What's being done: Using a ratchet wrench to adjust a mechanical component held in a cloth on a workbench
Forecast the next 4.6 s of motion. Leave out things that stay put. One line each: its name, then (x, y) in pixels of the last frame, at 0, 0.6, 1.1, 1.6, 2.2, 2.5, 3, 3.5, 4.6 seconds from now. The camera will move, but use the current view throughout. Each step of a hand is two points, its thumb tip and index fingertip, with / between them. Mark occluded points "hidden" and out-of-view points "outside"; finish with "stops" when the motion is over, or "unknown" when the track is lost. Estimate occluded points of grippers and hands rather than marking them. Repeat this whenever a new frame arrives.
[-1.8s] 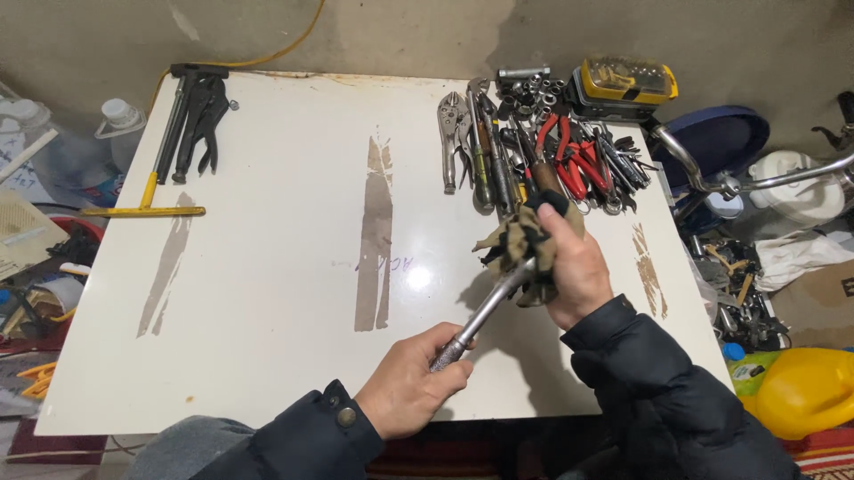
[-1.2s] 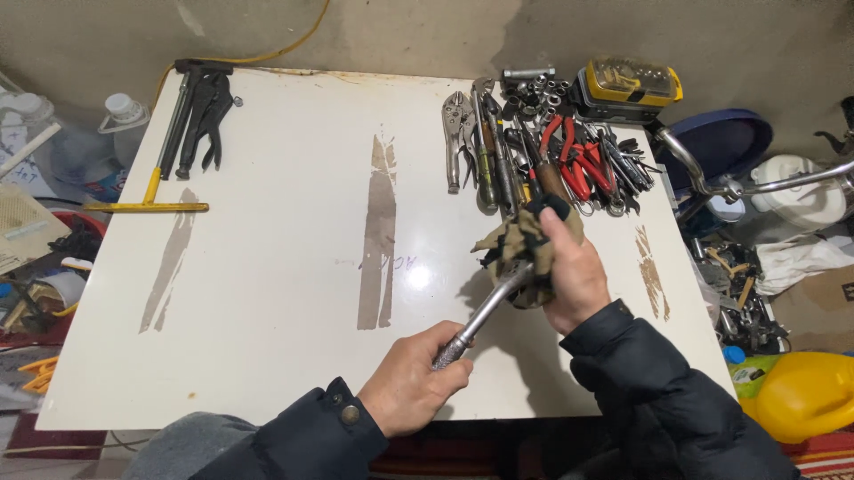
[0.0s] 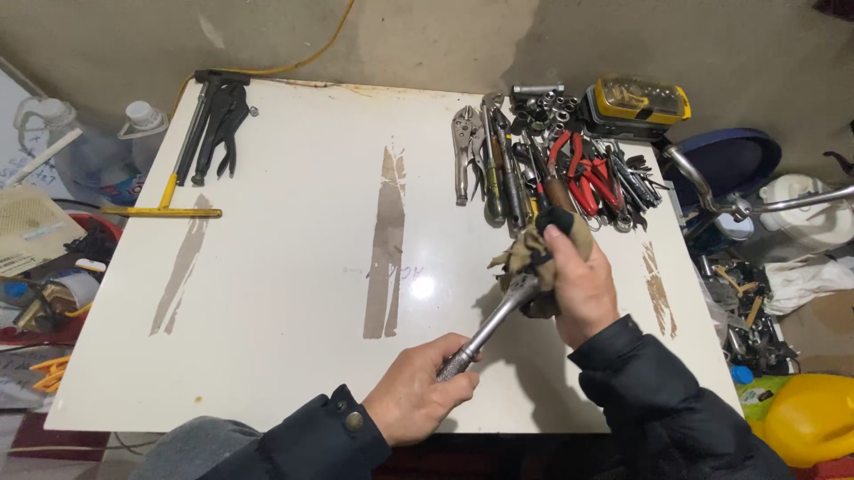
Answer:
tan and black cloth: (542, 257) (536, 258) (523, 255) (527, 254) (527, 254) (523, 255) (524, 257) (523, 272) (520, 254)
right hand: (552, 230)/(542, 229) (539, 233)/(530, 226) (519, 249)/(520, 231) (522, 252)/(526, 231) (526, 244)/(517, 230) (515, 252)/(512, 248) (521, 252)/(521, 235) (548, 229)/(519, 242) (508, 257)/(514, 244)

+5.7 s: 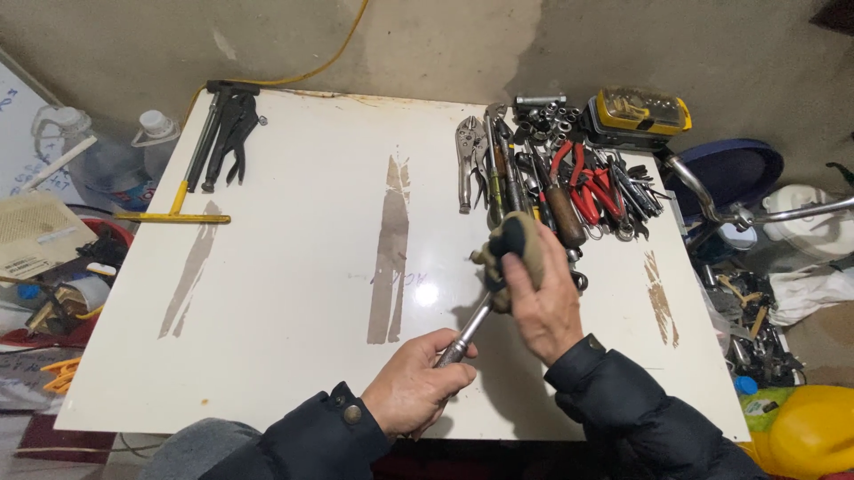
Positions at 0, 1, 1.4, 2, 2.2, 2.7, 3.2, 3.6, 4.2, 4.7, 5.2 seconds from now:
tan and black cloth: (511, 253) (522, 267) (545, 259) (490, 271) (518, 248) (513, 249) (501, 261) (491, 278) (484, 287) (536, 278) (536, 266)
left hand: (473, 372)/(474, 360) (469, 375)/(473, 366) (473, 355)/(473, 357) (464, 336)/(467, 364) (475, 352)/(465, 371) (470, 346)/(458, 366) (470, 355)/(460, 371) (468, 353)/(458, 368) (467, 350)/(450, 368) (478, 363)/(461, 382) (484, 362)/(473, 378)
right hand: (510, 260)/(518, 223) (536, 242)/(518, 237) (555, 232)/(559, 206) (479, 302)/(493, 246) (522, 256)/(531, 219) (511, 276)/(530, 227) (500, 276)/(509, 231) (481, 305)/(494, 255) (474, 321)/(483, 274) (561, 239)/(536, 237) (537, 251)/(542, 234)

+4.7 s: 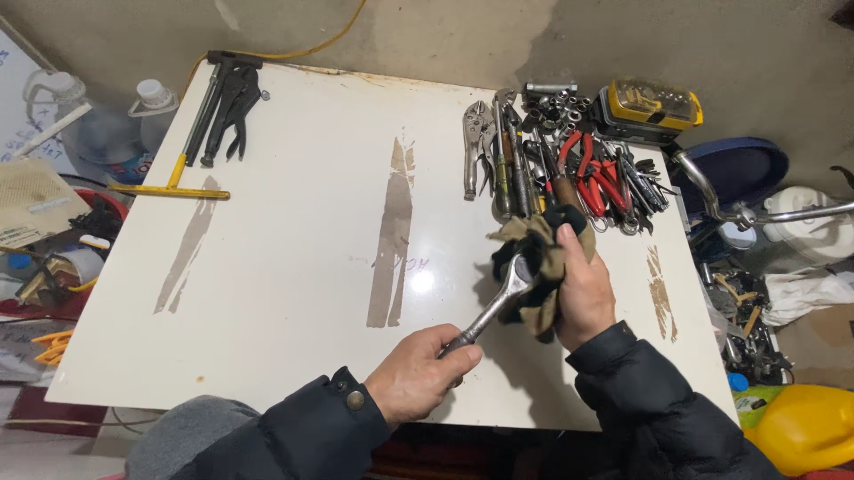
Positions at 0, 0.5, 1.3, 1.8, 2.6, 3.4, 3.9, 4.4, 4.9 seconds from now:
silver ratchet wrench: (476, 327) (479, 331) (491, 332) (485, 334) (485, 336) (488, 342) (484, 338) stops
tan and black cloth: (538, 267) (539, 255) (543, 273) (539, 270) (540, 281) (540, 284) (536, 283) (537, 270) (540, 272)
left hand: (477, 350)/(459, 368) (483, 349)/(471, 365) (480, 346)/(488, 370) (476, 344)/(484, 370) (477, 354)/(476, 376) (481, 354)/(481, 380) (476, 348)/(478, 375) stops
right hand: (566, 228)/(540, 226) (541, 240)/(547, 222) (591, 225)/(542, 231) (567, 230)/(541, 238) (562, 234)/(538, 239) (571, 233)/(549, 233) (557, 236)/(544, 247) stops

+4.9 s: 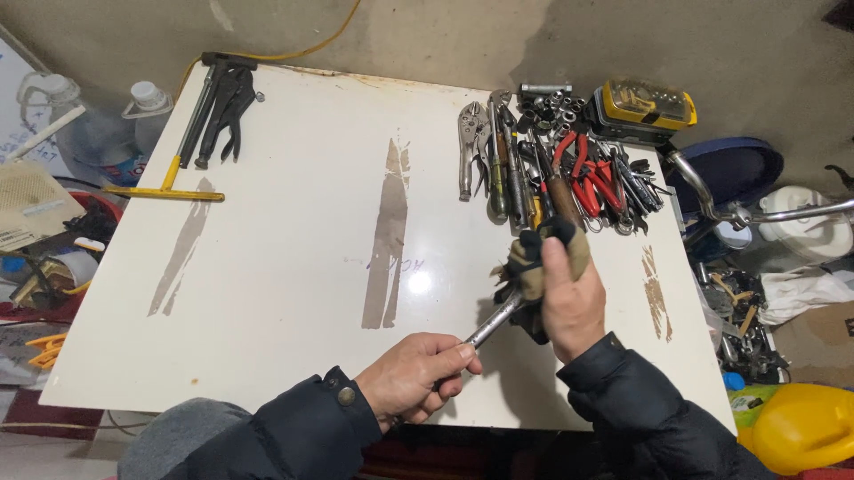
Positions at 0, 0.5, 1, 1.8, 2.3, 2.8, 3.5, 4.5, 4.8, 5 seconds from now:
silver ratchet wrench: (480, 335) (482, 337) (480, 336) (482, 336) (479, 333) (479, 333) (473, 330) (448, 328) stops
tan and black cloth: (535, 272) (533, 281) (532, 276) (527, 288) (532, 269) (527, 266) (537, 259) (489, 261) (475, 283) (463, 292)
left hand: (473, 346)/(476, 372) (475, 347)/(478, 374) (472, 346)/(477, 373) (472, 348)/(474, 376) (471, 344)/(474, 373) (471, 344)/(474, 370) (458, 333)/(472, 366) (442, 296)/(460, 347) (444, 307)/(442, 360) (444, 301)/(444, 355)
right hand: (549, 241)/(535, 242) (564, 230)/(522, 241) (557, 235)/(538, 236) (552, 232)/(517, 246) (528, 244)/(522, 246) (528, 251)/(528, 252) (560, 221)/(547, 216) (478, 286)/(483, 263) (465, 301)/(467, 280) (461, 313)/(455, 290)

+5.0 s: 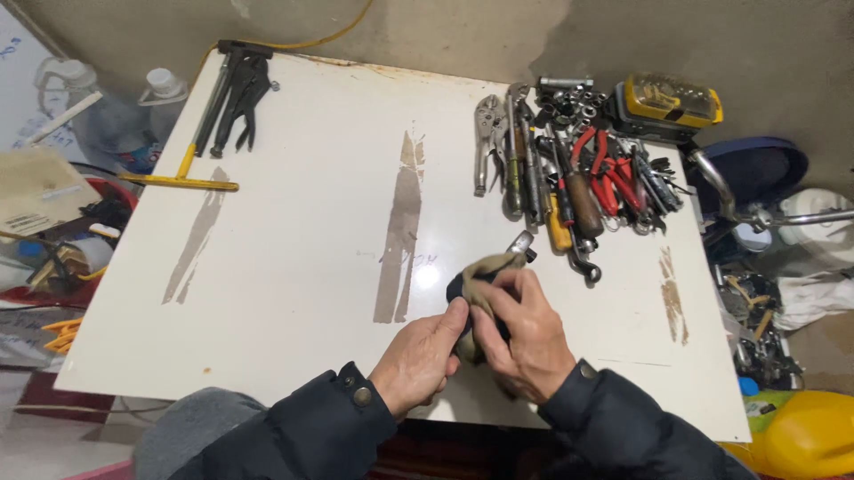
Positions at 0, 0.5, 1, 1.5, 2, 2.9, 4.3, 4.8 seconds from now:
silver ratchet wrench: (466, 329) (468, 329) (474, 315) (475, 329) (471, 329) (479, 321) (485, 331) (489, 334)
tan and black cloth: (480, 288) (486, 282) (515, 255) (522, 250) (509, 256) (542, 243) (542, 264) (537, 289)
left hand: (461, 297)/(459, 352) (468, 301)/(451, 357) (477, 317)/(458, 361) (469, 291)/(483, 354) (469, 295)/(478, 354) (472, 313)/(480, 358) (481, 337)/(476, 372) (483, 342)/(476, 376)
right hand: (478, 309)/(471, 286) (478, 304)/(475, 282) (503, 272)/(513, 250) (516, 260)/(522, 235) (503, 270)/(510, 248) (567, 245)/(558, 225) (535, 250)/(542, 246) (573, 227)/(544, 247)

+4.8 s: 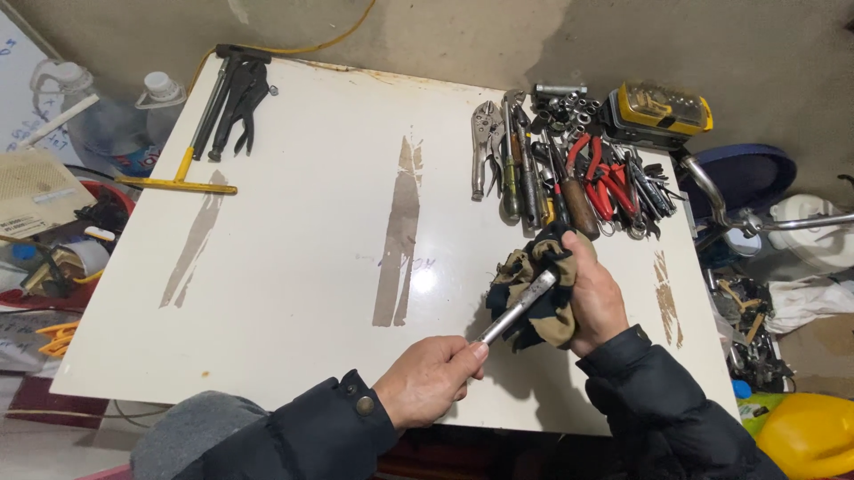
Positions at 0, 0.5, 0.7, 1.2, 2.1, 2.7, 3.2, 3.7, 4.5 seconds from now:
tan and black cloth: (534, 293) (534, 290) (534, 287) (538, 294) (521, 248) (538, 257) (521, 276) (537, 263) (534, 274)
left hand: (481, 346)/(474, 380) (481, 347)/(471, 380) (481, 345)/(472, 379) (480, 350)/(464, 380) (486, 358)/(468, 364) (485, 353)/(465, 368) (484, 347)/(453, 364) (484, 353)/(462, 374) (484, 340)/(471, 365)
right hand: (568, 232)/(539, 252) (568, 232)/(544, 251) (576, 233)/(540, 247) (566, 234)/(533, 256) (519, 265)/(526, 241) (558, 247)/(557, 220) (531, 251)/(537, 223) (531, 260)/(536, 244) (556, 260)/(556, 240)

